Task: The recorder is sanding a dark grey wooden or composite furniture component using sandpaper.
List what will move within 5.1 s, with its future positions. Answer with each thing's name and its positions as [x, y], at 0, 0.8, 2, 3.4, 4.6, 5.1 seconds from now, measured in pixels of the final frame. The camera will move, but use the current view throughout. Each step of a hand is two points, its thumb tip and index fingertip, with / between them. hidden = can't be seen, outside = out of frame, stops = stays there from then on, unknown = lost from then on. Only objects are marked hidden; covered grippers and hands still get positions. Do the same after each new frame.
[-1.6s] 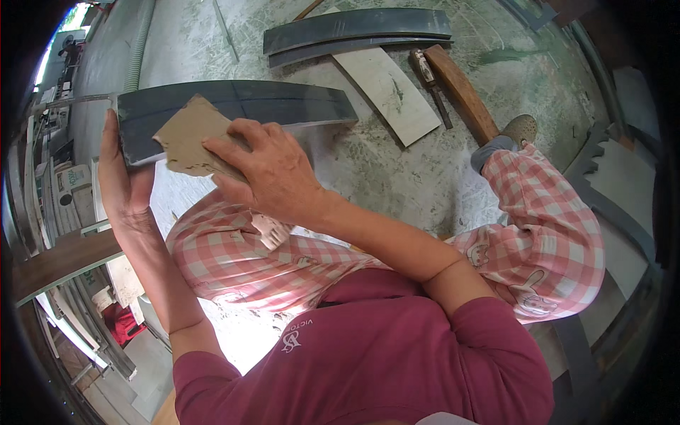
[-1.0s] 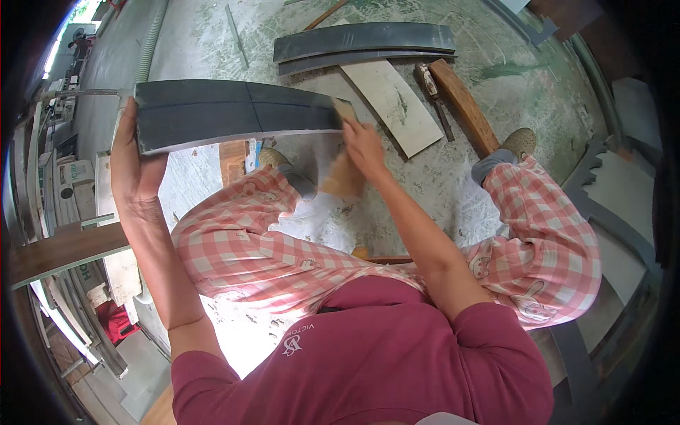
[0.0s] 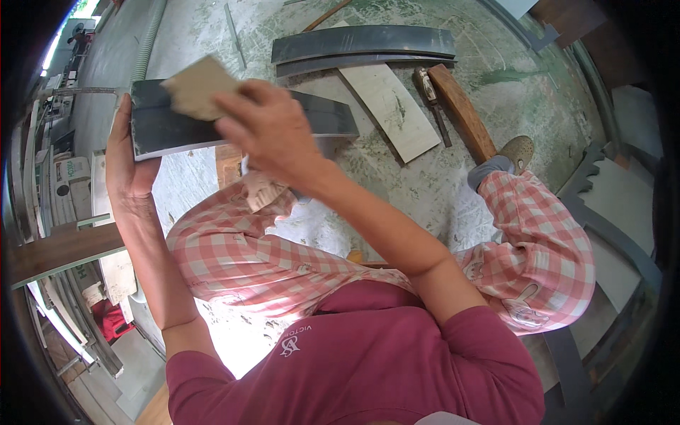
tan sandpaper sheet: [212, 101] [335, 130] [347, 135] [171, 125] [313, 130] [199, 123]
right hand: [238, 121]/[237, 96] [338, 130]/[338, 121] [343, 144]/[343, 130] [194, 155]/[183, 129] [314, 139]/[314, 125] [228, 141]/[222, 121]

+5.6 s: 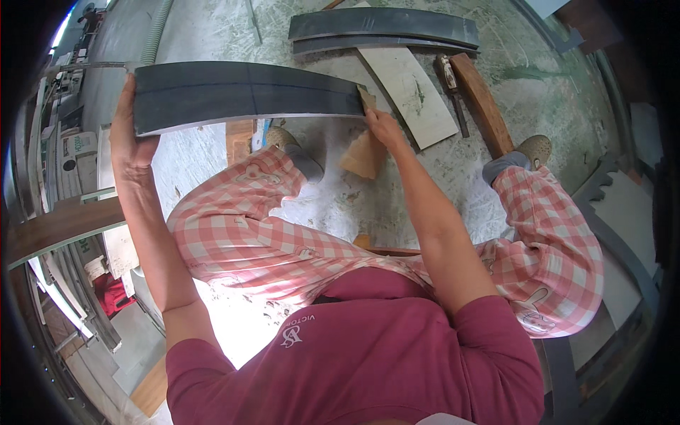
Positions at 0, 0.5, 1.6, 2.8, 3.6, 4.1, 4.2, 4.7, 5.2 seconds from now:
curved dark grey board: [251, 89] [259, 86] [246, 92] [243, 96] [236, 97] [238, 100] [242, 101] [231, 114] [248, 104]
tan sandpaper sheet: [370, 119] [197, 123] [310, 92] [284, 114] [256, 106] [382, 101] [383, 100] [230, 66] [379, 130]
left hand: [127, 80]/[147, 74] [129, 73]/[150, 69] [129, 85]/[144, 78] [136, 89]/[147, 83] [131, 95]/[142, 93] [144, 92]/[159, 94] [151, 98]/[161, 96] [162, 136]/[158, 102] [139, 116]/[137, 95]
right hand: [364, 109]/[364, 110] [224, 152]/[212, 121] [310, 101]/[312, 90] [294, 132]/[298, 109] [273, 137]/[265, 109] [381, 100]/[388, 90] [383, 92]/[386, 85] [259, 115]/[256, 74] [374, 116]/[375, 116]

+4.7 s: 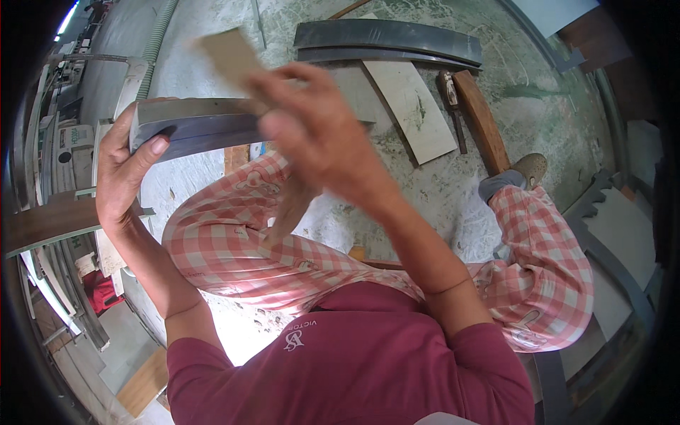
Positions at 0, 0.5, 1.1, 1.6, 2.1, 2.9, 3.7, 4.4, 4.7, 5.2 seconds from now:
curved dark grey board: [239, 121] [255, 111] [231, 95] [230, 99] [228, 101] [245, 95] [228, 110] [242, 150] [245, 107] [256, 87]
tan sandpaper sheet: [242, 72] [380, 142] [321, 111] [240, 115] [304, 116] [169, 125] [245, 99] [363, 146] [331, 97] [198, 103]
left hand: [166, 140]/[163, 103] [142, 115]/[140, 92] [119, 77]/[130, 66] [114, 89]/[128, 78] [113, 115]/[123, 108] [120, 76]/[146, 53] [119, 95]/[146, 85] [142, 157]/[157, 129] [150, 104]/[168, 94] [117, 80]/[160, 76]
right hand: [270, 127]/[269, 83] [376, 129]/[376, 128] [318, 116]/[323, 95] [253, 148]/[243, 119] [308, 138]/[309, 115] [202, 151]/[191, 124] [259, 114]/[256, 103] [365, 119]/[363, 111] [331, 95]/[332, 76] [218, 143]/[205, 110]

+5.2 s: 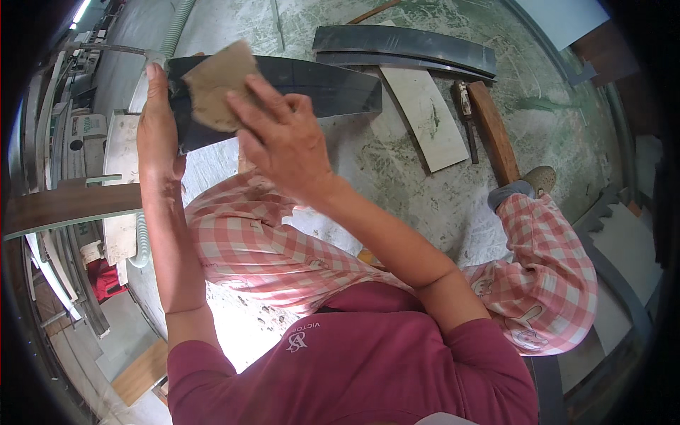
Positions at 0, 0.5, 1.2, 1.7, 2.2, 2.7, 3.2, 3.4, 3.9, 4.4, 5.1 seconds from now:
curved dark grey board: [285, 86] [290, 93] [285, 94] [282, 88] [273, 92] [273, 92] [272, 101] [268, 101] [276, 96] [270, 101] [284, 105]
tan sandpaper sheet: [229, 96] [325, 82] [367, 110] [252, 109] [320, 105] [370, 124] [361, 128] [370, 123] [221, 116] [353, 109] [372, 110]
left hand: [153, 64]/[192, 67] [175, 61]/[205, 62] [166, 69]/[196, 66] [155, 68]/[191, 64] [154, 71]/[187, 70] [168, 75]/[188, 72] [167, 90]/[185, 81] [167, 92]/[184, 84] [148, 80]/[180, 79] [160, 88]/[185, 87] [179, 98]/[199, 75]
right hand: [246, 135]/[237, 102] [325, 107]/[329, 86] [369, 103]/[369, 97] [271, 146]/[259, 121] [325, 126]/[324, 107] [370, 122]/[372, 113] [364, 130]/[365, 118] [373, 122]/[372, 112] [252, 141]/[244, 115] [347, 110]/[348, 100] [372, 98]/[370, 89]

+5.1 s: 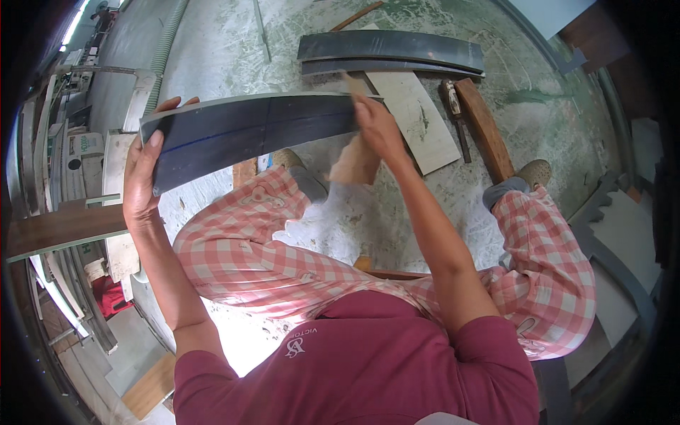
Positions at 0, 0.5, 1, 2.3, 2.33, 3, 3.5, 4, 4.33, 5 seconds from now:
curved dark grey board: [263, 124] [269, 129] [254, 109] [254, 114] [256, 114] [257, 115] [256, 116] [258, 116] [250, 118] [253, 114]
tan sandpaper sheet: [358, 119] [379, 124] [206, 122] [203, 143] [199, 152] [355, 131] [306, 121] [360, 132] [266, 129] [282, 127]
left hand: [161, 128]/[180, 101] [174, 148]/[189, 113] [134, 105]/[176, 95] [140, 105]/[165, 101] [140, 104]/[166, 100] [149, 106]/[169, 104] [148, 103]/[171, 100] [149, 112]/[172, 106] [145, 106]/[168, 104] [146, 105]/[170, 98]
right hand: [358, 107]/[356, 97] [379, 106]/[376, 102] [237, 149]/[228, 124] [240, 167]/[226, 141] [229, 176]/[213, 149] [358, 131]/[358, 121] [313, 138]/[313, 117] [355, 134]/[356, 124] [282, 154]/[277, 129] [300, 151]/[297, 128]

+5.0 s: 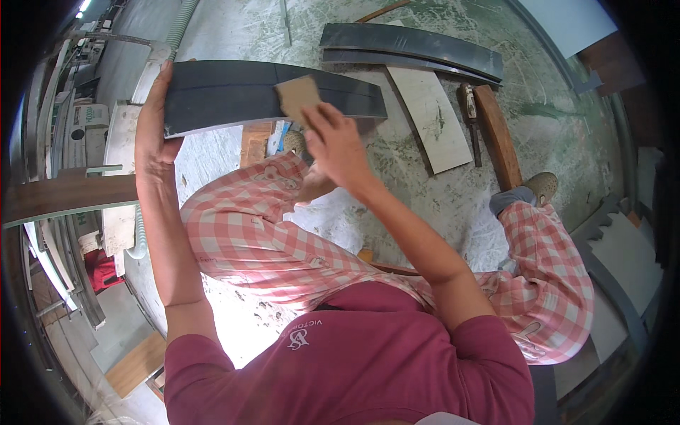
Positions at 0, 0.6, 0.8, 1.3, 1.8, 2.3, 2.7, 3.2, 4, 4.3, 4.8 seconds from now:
tan sandpaper sheet: [302, 108] [302, 104] [230, 124] [301, 108] [380, 128] [297, 86] [374, 109] [340, 102] [373, 118] [388, 140] [258, 110]
left hand: [164, 68]/[189, 65] [162, 62]/[188, 62] [162, 58]/[191, 60] [172, 68]/[194, 64] [171, 62]/[199, 57] [155, 65]/[194, 60] [165, 66]/[195, 62] [164, 56]/[196, 55] [169, 56]/[197, 55] [170, 53]/[199, 54] [157, 59]/[194, 59]
right hand: [318, 134]/[317, 111] [312, 133]/[310, 108] [260, 160]/[246, 128] [312, 130]/[311, 108] [382, 119]/[381, 115] [303, 114]/[299, 94] [373, 104]/[372, 97] [345, 113]/[345, 98] [375, 125]/[376, 113] [390, 127]/[388, 121] [275, 143]/[267, 119]

